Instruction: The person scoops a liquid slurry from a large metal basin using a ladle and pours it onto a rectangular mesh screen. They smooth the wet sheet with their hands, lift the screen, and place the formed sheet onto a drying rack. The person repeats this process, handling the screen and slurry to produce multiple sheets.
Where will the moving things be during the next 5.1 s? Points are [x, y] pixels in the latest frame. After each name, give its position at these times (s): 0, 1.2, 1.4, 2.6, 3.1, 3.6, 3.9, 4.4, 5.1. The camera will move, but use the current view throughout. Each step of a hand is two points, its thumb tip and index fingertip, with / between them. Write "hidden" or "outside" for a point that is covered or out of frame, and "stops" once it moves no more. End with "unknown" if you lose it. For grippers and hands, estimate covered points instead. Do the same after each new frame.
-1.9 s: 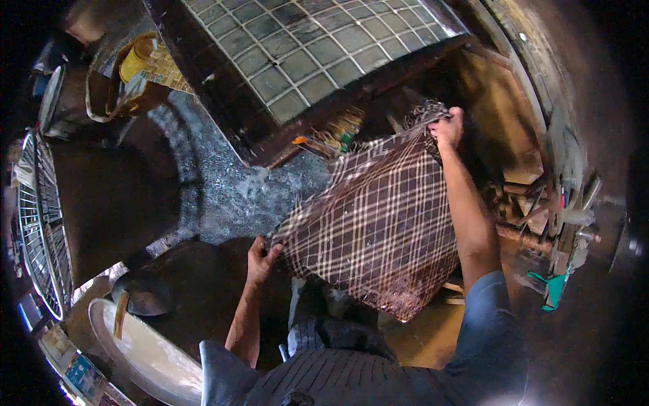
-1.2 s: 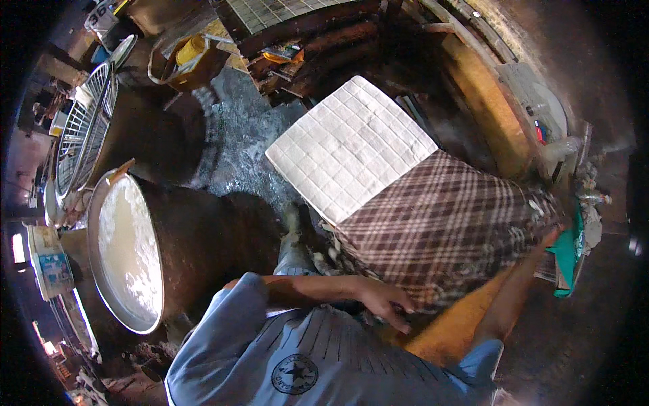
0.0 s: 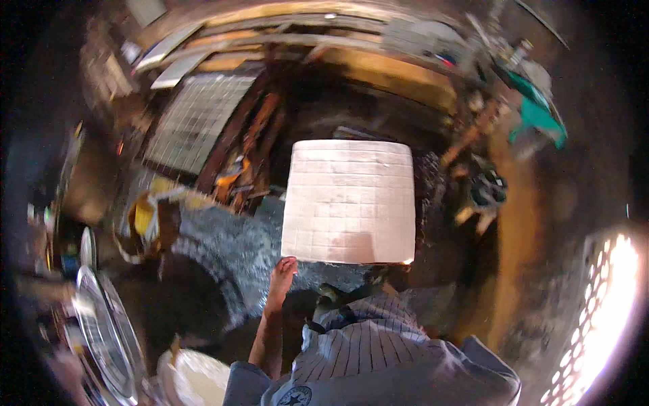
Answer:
metal ladle with wooden handle: [174, 347] [174, 347] [174, 347] outside outside outside outside [430, 334] [370, 388]
left hand: [294, 265]/[293, 261] [343, 273]/[345, 271] [345, 299]/[346, 296] [392, 350]/[393, 349] [361, 251]/[359, 250] [352, 274]/[361, 261] [390, 282]/[404, 267] [393, 271]/[403, 267] [389, 269]/[404, 262]
right hand: [424, 312]/[422, 317] outside outside outside outside outside outside [378, 351]/[379, 353] outside

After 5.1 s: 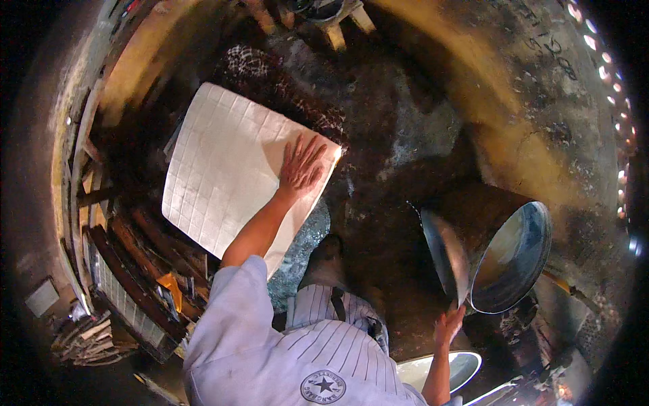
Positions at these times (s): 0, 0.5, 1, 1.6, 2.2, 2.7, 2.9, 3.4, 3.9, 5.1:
white grid-patterned slab on a board: [243, 173] [243, 173] [243, 173] [243, 173] [236, 182] [238, 180] [241, 184] [249, 177] [251, 174] [187, 381]
metal ladle with wooden handle: [446, 257] [432, 339] [419, 341] [356, 366] hidden hidden hidden hidden hidden hidden
left hand: [321, 168]/[323, 145] [317, 211]/[314, 190] [274, 290]/[267, 280] [251, 265]/[262, 254] [241, 269]/[255, 261] [242, 267]/[249, 262] [226, 252]/[229, 250] [217, 230]/[218, 228] [214, 235]/[212, 231] outside
right hand: [444, 313]/[456, 305] [441, 370]/[453, 356] [438, 357]/[447, 345] [270, 246]/[263, 224] [269, 183]/[259, 161] [313, 161]/[314, 137] [304, 129]/[305, 108] [261, 115]/[266, 109] [260, 109]/[260, 100] [135, 359]/[135, 352]

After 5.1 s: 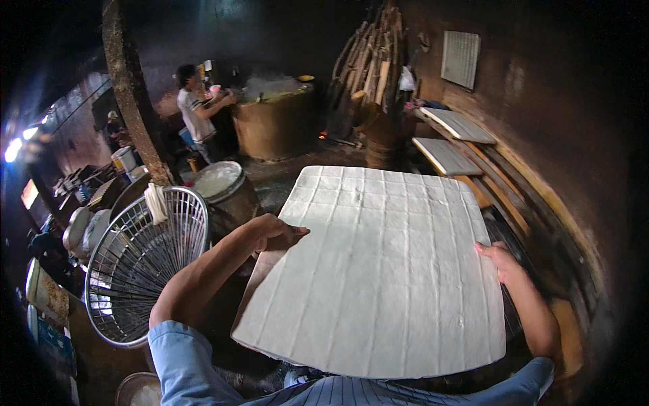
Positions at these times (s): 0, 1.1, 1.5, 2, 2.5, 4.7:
white grid-patterned slab on a board: [377, 266] [363, 138] [416, 121] [469, 146] [505, 166] [505, 166]
left hand: [307, 225]/[300, 243] [307, 131]/[306, 134] [394, 119]/[394, 123] [462, 134]/[462, 138] [491, 150]/[491, 156] [423, 244]/[424, 250]
right hand: [484, 250]/[483, 257] [401, 151]/[403, 159] [461, 149]/[465, 158] [504, 173]/[508, 181] [536, 199]/[536, 206] [342, 166]/[340, 169]

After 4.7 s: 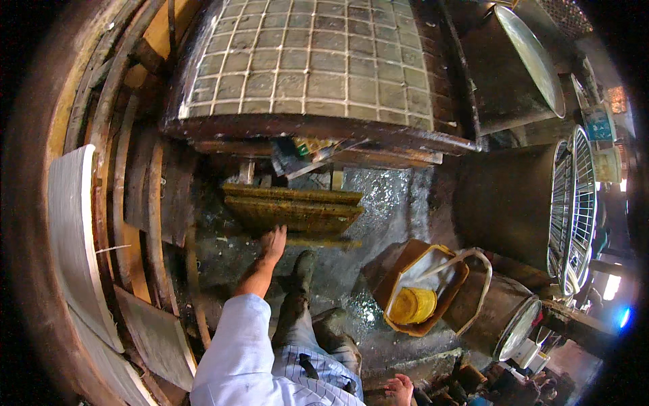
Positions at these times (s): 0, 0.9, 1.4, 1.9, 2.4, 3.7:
yellow slatted board: [296, 239] [391, 180] [409, 107] [389, 99] [395, 108] [395, 108]
whitish flexible hose: [469, 254] [469, 254] [469, 254] [469, 254] [469, 254] [527, 315]
left hand: [281, 240]/[281, 229] [373, 214]/[364, 209] [414, 135]/[406, 135] [395, 124]/[382, 125] [495, 102]/[494, 103] [503, 265]/[486, 261]
right hand: [395, 381]/[393, 378] [476, 292]/[473, 292] [529, 235]/[526, 235] [526, 226]/[522, 229] [477, 262]/[474, 261] [536, 353]/[530, 349]

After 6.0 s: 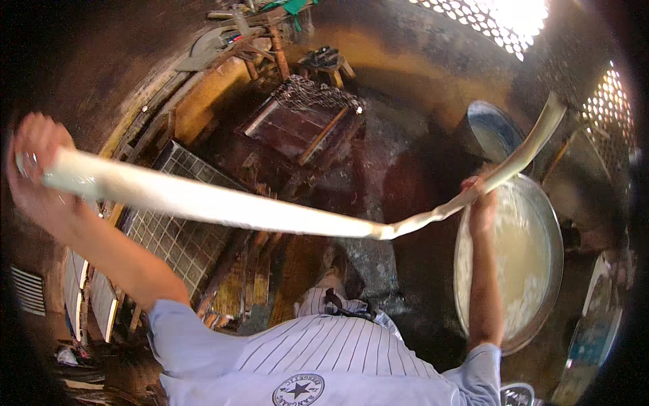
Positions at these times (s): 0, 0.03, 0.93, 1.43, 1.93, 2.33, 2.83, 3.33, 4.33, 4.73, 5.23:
whitish flexible hose: [340, 225] [334, 213] [316, 204] [306, 226] [303, 187] [322, 178] [330, 210] [341, 179] [374, 176] [376, 171] [410, 162]
round woven bamboo strainer: hidden hidden hidden [275, 172] [319, 197] [351, 164] [392, 32] [363, 119] [591, 128] [560, 225] [530, 248]
right hand: [480, 184]/[478, 179] [462, 186]/[464, 180] [344, 202]/[341, 194] [355, 220]/[353, 213] [363, 211]/[359, 204] [375, 176]/[371, 172] [451, 11]/[450, 18] [423, 148]/[412, 162] [600, 182]/[609, 170] [550, 253]/[554, 248] [496, 267]/[498, 264]

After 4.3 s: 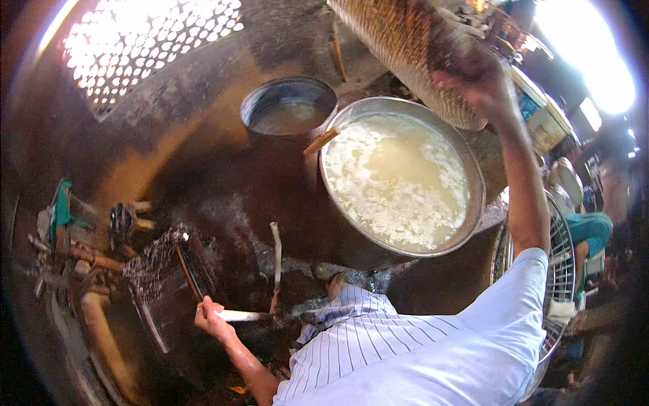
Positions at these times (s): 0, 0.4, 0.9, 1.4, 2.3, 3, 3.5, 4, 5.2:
whitish flexible hose: [272, 313] [266, 307] [265, 272] [246, 199] [246, 57] [278, 103] [277, 109] [263, 92] [251, 148]
round woven bamboo strainer: [416, 56] [423, 127] [409, 152] [400, 161] stops
left hand: [204, 297]/[213, 309] [186, 276]/[197, 289] [176, 235]/[185, 250] [152, 150]/[153, 165] [231, 22]/[233, 31] [286, 89]/[281, 92] [278, 98]/[279, 93] [265, 73]/[264, 74] unknown
right hand: [446, 76]/[445, 54] [437, 149]/[435, 142] [407, 200]/[406, 197] [405, 213]/[404, 210] [329, 106]/[332, 97] [335, 116]/[339, 106] [333, 116]/[338, 106] [325, 101]/[327, 94] [381, 79]/[391, 80]

